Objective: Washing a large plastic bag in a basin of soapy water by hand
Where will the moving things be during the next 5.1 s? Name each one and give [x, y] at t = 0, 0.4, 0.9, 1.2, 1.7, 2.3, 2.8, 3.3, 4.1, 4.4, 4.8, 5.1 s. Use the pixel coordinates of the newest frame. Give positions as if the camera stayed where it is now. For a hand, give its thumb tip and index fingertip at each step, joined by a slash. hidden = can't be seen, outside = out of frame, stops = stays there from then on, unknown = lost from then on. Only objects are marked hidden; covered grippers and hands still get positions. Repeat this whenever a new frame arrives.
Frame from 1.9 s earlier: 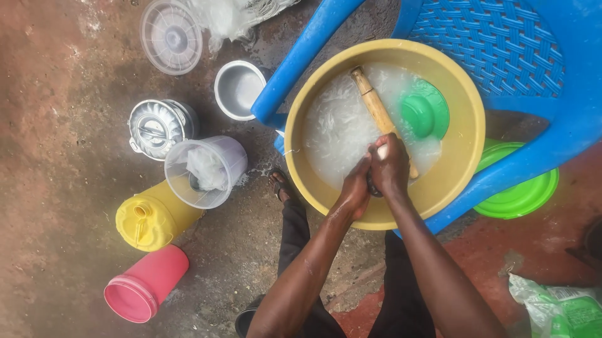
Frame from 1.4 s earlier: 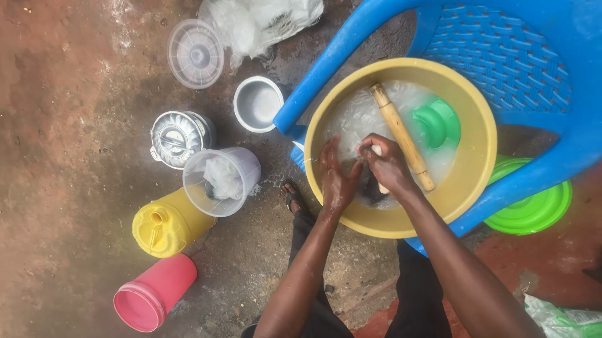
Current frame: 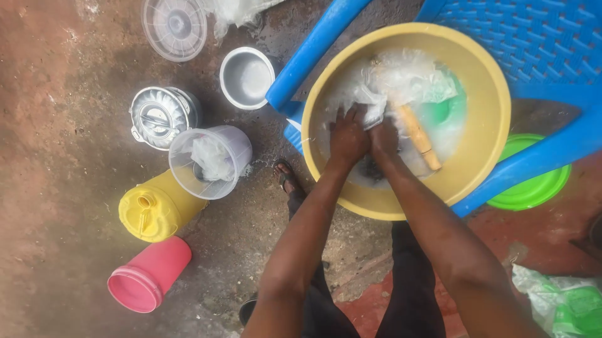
large clear plastic bag: [390, 89] [383, 109] [428, 149] [459, 201] [438, 218] [478, 216] [467, 212] [504, 255] [548, 258] [467, 192] [458, 184] [473, 207]
small white soap bar: hidden hidden [414, 229] [452, 209] [516, 175] [484, 247] outside outside outside outside [525, 265] [573, 224]
left hand: [366, 132]/[365, 112] [380, 131]/[369, 131] [405, 155]/[407, 132] [437, 200]/[454, 201] [422, 196]/[386, 170] [497, 221]/[467, 215] [405, 220]/[416, 157] [456, 156]/[461, 158] outside [439, 194]/[431, 173] [453, 185]/[440, 172] [526, 199]/[503, 178]
right hand: [372, 129]/[374, 129] [377, 140]/[387, 132] [390, 238]/[389, 224] [462, 149]/[460, 155] [476, 195]/[506, 153] [482, 240]/[488, 215] [560, 209]/[578, 160] [560, 215]/outside outside outside/[537, 294] [492, 249]/[525, 224] [523, 208]/[547, 197]

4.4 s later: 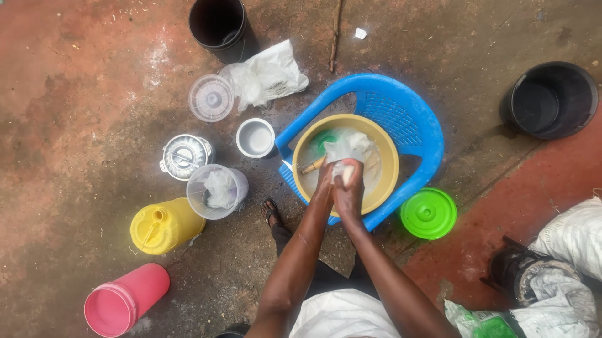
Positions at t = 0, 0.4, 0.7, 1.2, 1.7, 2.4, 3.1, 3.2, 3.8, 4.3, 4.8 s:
large clear plastic bag: [345, 152] [343, 149] [349, 159] [337, 167] [331, 165] [353, 149] [356, 173] [361, 163] [345, 165] [350, 185] [340, 178]
small white soap bar: [347, 174] [353, 163] [373, 160] [344, 175] [345, 173] [387, 136] [373, 149] [387, 138] [336, 194] [341, 185] [345, 179]
left hand: [349, 173]/[347, 165] [346, 156]/[347, 159] [363, 155]/[365, 157] [312, 163]/[323, 169] [339, 152]/[339, 172] [360, 166]/[359, 163] [358, 157]/[361, 171] [367, 155]/[366, 163] [343, 171]/[342, 161] [359, 192]/[356, 182] [338, 173]/[341, 181]
right hand: [337, 169]/[343, 154] [344, 157]/[352, 151] [358, 153]/[369, 154] [335, 180]/[339, 167] [337, 166]/[343, 161] [368, 142]/[378, 130] [355, 150]/[368, 142] [368, 144]/[383, 132] [329, 184]/[342, 176] [343, 167]/[343, 165] [330, 193]/[335, 190]

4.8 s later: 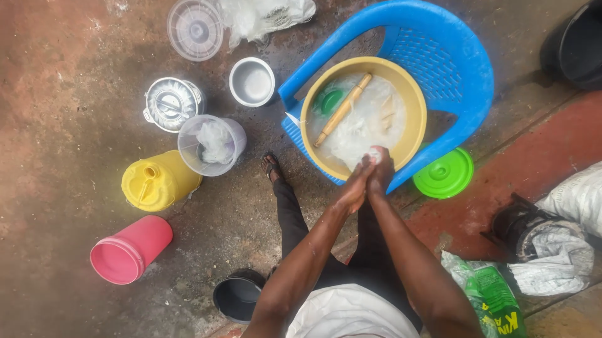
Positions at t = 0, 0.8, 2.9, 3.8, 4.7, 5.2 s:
large clear plastic bag: [369, 152] [348, 144] [369, 112] [360, 138] [362, 150] [350, 164]
small white soap bar: [375, 155] [349, 154] hidden hidden [374, 139] [363, 155]
left hand: [368, 147]/[367, 153] [358, 124]/[357, 128] [388, 149]/[373, 138] [359, 138]/[370, 143] [380, 158]/[382, 157] [364, 150]/[372, 154]
right hand: [357, 173]/[361, 167] [343, 144]/[348, 148] [385, 76]/[375, 73] [354, 140]/[363, 121] [363, 137]/[365, 140] [344, 183]/[345, 174]

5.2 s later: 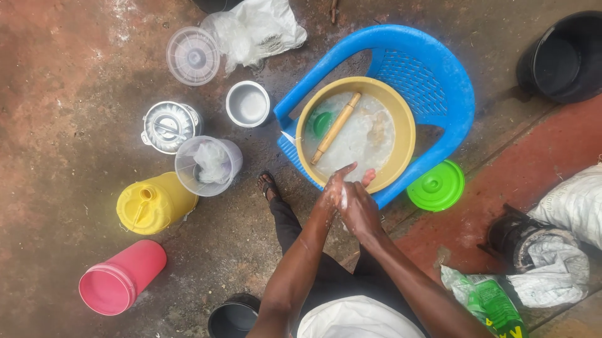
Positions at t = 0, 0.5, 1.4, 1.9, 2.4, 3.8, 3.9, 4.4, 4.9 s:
large clear plastic bag: [346, 183] [350, 165] [338, 185] [348, 178] [352, 172] [342, 125] [344, 126] [372, 131] [393, 134]
small white soap bar: [358, 174] [347, 190] [338, 207] [353, 183] [371, 161] hidden hidden hidden hidden
left hand: [359, 169]/[367, 173] [341, 162]/[348, 158] [347, 150]/[347, 146] [346, 160]/[358, 159] [357, 168]/[367, 165] [326, 130]/[330, 119] [344, 145]/[339, 133] [340, 127]/[344, 125] [358, 139]/[346, 125]
right hand: [341, 201]/[342, 192] [344, 184]/[348, 186] [335, 204]/[333, 197] [352, 180]/[354, 177] [367, 161]/[372, 158] [376, 149]/[377, 134] [368, 152]/[371, 138] [431, 132]/[427, 130] [447, 120]/[445, 111]

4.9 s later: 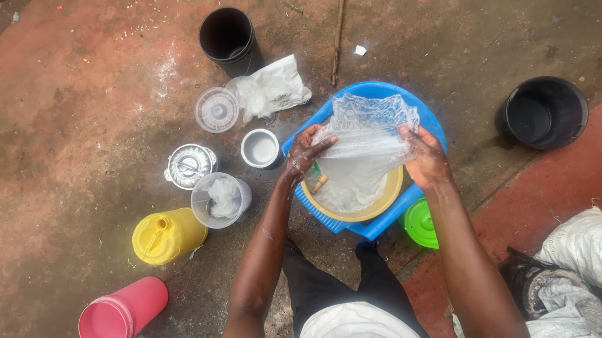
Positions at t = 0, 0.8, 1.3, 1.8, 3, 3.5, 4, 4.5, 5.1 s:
large clear plastic bag: [365, 139] [347, 150] [345, 127] [373, 155] [362, 179] [343, 189] [349, 187] [343, 210] [352, 213]
small white soap bar: hidden hidden hidden hidden [364, 199] [344, 221] [360, 196] [360, 192] [361, 188]
left hand: [338, 139]/[331, 132] [307, 129]/[320, 129] [231, 63]/[247, 70] [363, 181]/[372, 126] [367, 186]/[373, 194] [362, 194]/[364, 193] [355, 187]/[360, 195] [356, 195]/[362, 201] [349, 201]/[355, 207]
right hand: [403, 130]/[402, 124] [380, 165]/[387, 153] [462, 143]/[467, 134] [394, 161]/[384, 147] [355, 197]/[359, 194] [335, 210]/[340, 216] [352, 194]/[354, 196] [348, 214]/[348, 197] [347, 186]/[358, 191]

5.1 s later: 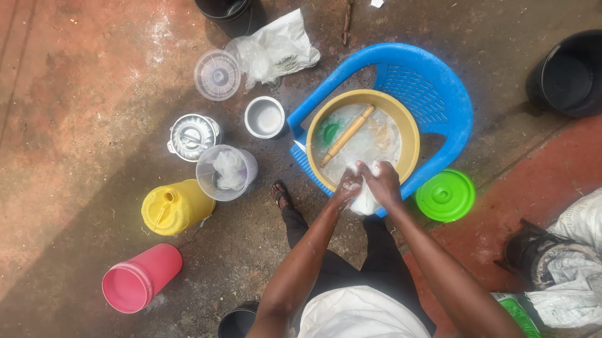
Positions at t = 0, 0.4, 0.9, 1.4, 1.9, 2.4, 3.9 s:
large clear plastic bag: [364, 192] [355, 193] [353, 180] [359, 159] [357, 143] [363, 142] [364, 135]
small white soap bar: [375, 169] [364, 174] [349, 180] [372, 145] [363, 150] [354, 155] hidden
left hand: [360, 178]/[367, 184] [373, 178]/[365, 187] [360, 173]/[365, 164] [359, 160]/[360, 161] [354, 158]/[353, 154] [364, 135]/[368, 144] [356, 143]/[359, 146]
right hand: [360, 167]/[372, 171] [349, 187]/[351, 175] [344, 175]/[348, 174] [365, 144]/[364, 143] [357, 148]/[364, 146] [347, 153]/[350, 144] [372, 135]/[377, 132]

